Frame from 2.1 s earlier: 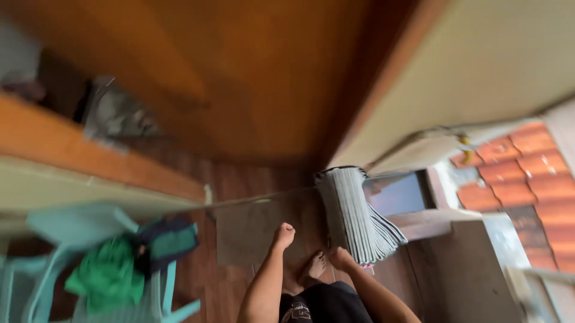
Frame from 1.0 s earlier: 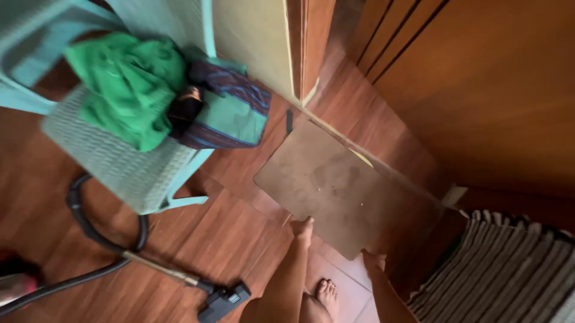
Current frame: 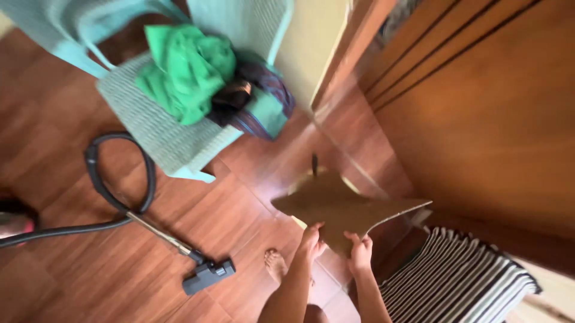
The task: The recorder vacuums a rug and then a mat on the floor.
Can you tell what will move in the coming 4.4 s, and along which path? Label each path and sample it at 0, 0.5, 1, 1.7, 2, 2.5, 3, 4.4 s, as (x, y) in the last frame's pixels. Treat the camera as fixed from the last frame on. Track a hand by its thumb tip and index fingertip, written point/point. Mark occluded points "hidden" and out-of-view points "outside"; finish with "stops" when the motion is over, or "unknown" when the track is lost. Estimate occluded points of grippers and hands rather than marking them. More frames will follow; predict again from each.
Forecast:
brown rectangular doormat: (337, 208) (251, 273) outside outside outside outside (106, 310) (45, 267)
left hand: (322, 221)/(325, 218) (227, 281)/(229, 274) outside outside outside outside (145, 288)/(148, 289) (107, 237)/(113, 241)
right hand: (349, 233)/(353, 230) (287, 251)/(290, 239) (61, 302)/(55, 292) outside outside outside (128, 290)/(136, 284) (76, 254)/(83, 252)

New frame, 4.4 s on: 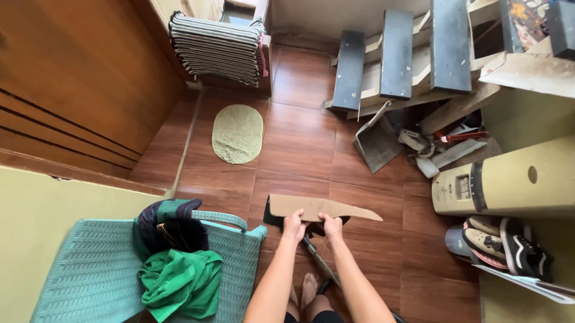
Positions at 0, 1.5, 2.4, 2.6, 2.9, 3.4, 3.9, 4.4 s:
brown rectangular doormat: (316, 209) (304, 172) (295, 183) (295, 183) (293, 186) (299, 201) stops
vacuum cleaner wand with floor head and hose: (323, 263) (323, 263) (312, 252) (327, 263) (350, 269) (319, 224) (307, 233) (309, 230)
left hand: (301, 209)/(303, 206) (288, 179)/(289, 176) (285, 216)/(285, 218) (286, 213)/(286, 214) (288, 222)/(287, 222) (320, 244)/(328, 247) (297, 192)/(295, 196) (299, 186)/(300, 193)
right hand: (321, 214)/(320, 213) (309, 182)/(311, 181) (310, 255)/(315, 251) (324, 269)/(330, 265) (345, 271)/(351, 269) (319, 226)/(324, 219) (307, 233)/(310, 223) (309, 235)/(315, 237)

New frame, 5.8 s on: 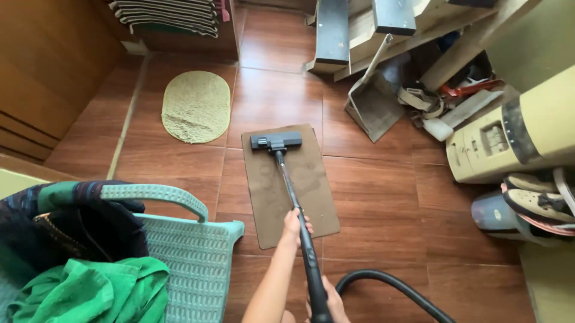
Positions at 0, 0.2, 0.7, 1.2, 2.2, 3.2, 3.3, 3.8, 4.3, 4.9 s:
vacuum cleaner wand with floor head and hose: (289, 187) (290, 185) (299, 215) (287, 237) (288, 219) (298, 256) (295, 259) (309, 284) (313, 264) (307, 261)
left hand: (296, 207)/(301, 213) (295, 204)/(302, 212) (327, 259)/(324, 262) (315, 317)/outside (308, 280)/(301, 273) (299, 298)/(305, 300) (297, 309)/(305, 313) outside outside outside
right hand: (326, 277)/(306, 281) (314, 282)/(312, 266) (335, 307)/(339, 277) (303, 294)/(312, 275) (304, 256)/(302, 229) (309, 287)/(291, 300) (297, 294)/(294, 287) outside/(313, 312) outside outside

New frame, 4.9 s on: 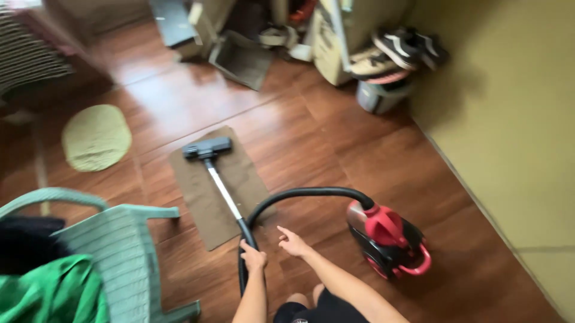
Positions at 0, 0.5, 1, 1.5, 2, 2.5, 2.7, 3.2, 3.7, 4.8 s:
vacuum cleaner wand with floor head and hose: (225, 194) (225, 203) (241, 188) (241, 188) (241, 188) (225, 192) (215, 192) (229, 205) (231, 215) (245, 234)
left hand: (262, 251)/(243, 236) (269, 246)/(258, 242) (377, 275)/(393, 259) (383, 282)/(391, 270) (293, 259)/(263, 252) (269, 245)/(274, 253) (244, 235)/(237, 241) (258, 246)/(251, 244) (257, 260)/(241, 250) (259, 290)/(254, 281)
right hand: (280, 243)/(277, 226) (268, 246)/(268, 230) (386, 282)/(396, 270) (390, 274)/(388, 277) (293, 244)/(294, 237) (253, 233)/(250, 223) (236, 232)/(236, 234) (249, 243)/(251, 246) (249, 249)/(246, 235) (250, 266)/(256, 244)

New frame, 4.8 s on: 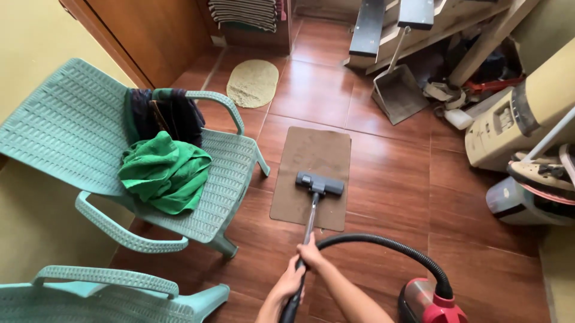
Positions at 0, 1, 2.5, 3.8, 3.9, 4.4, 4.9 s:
vacuum cleaner wand with floor head and hose: (312, 219) (312, 203) (309, 190) (295, 255) (300, 241) (294, 251) (314, 199)
left hand: (303, 266)/(300, 256) (302, 239)/(302, 234) (300, 231)/(299, 222) (266, 320)/(268, 302) (275, 301)/(277, 284) (269, 315)/(271, 298) (305, 236)/(305, 229)
right hand: (299, 245)/(312, 234) (300, 225)/(315, 213) (298, 220)/(311, 204) (272, 290)/(278, 279) (278, 273)/(284, 263) (273, 287)/(279, 278) (300, 227)/(313, 209)

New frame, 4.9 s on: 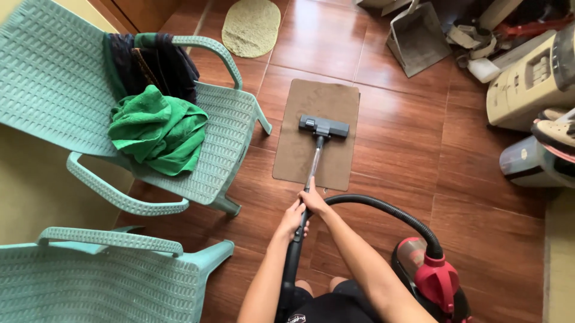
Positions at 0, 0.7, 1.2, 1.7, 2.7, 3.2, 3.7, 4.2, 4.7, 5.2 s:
vacuum cleaner wand with floor head and hose: (315, 164) (321, 158) (302, 182) (308, 172) (324, 145) (319, 146) (311, 163) (302, 170) (313, 142) (310, 167)
left hand: (303, 204)/(304, 196) (311, 197)/(310, 188) (285, 229)/(287, 218) (289, 216)/(292, 209) (306, 181)/(310, 176) (303, 184)/(305, 178) (287, 203)/(296, 199) (292, 208)/(295, 204) (310, 171)/(313, 165) (293, 203)/(295, 196)
right hand: (299, 193)/(314, 175) (306, 185)/(319, 169) (284, 217)/(301, 197) (291, 204)/(306, 184) (306, 172)/(320, 156) (305, 174)/(316, 159) (290, 191)/(303, 175) (286, 198)/(303, 181) (309, 167)/(307, 156) (291, 195)/(291, 194)

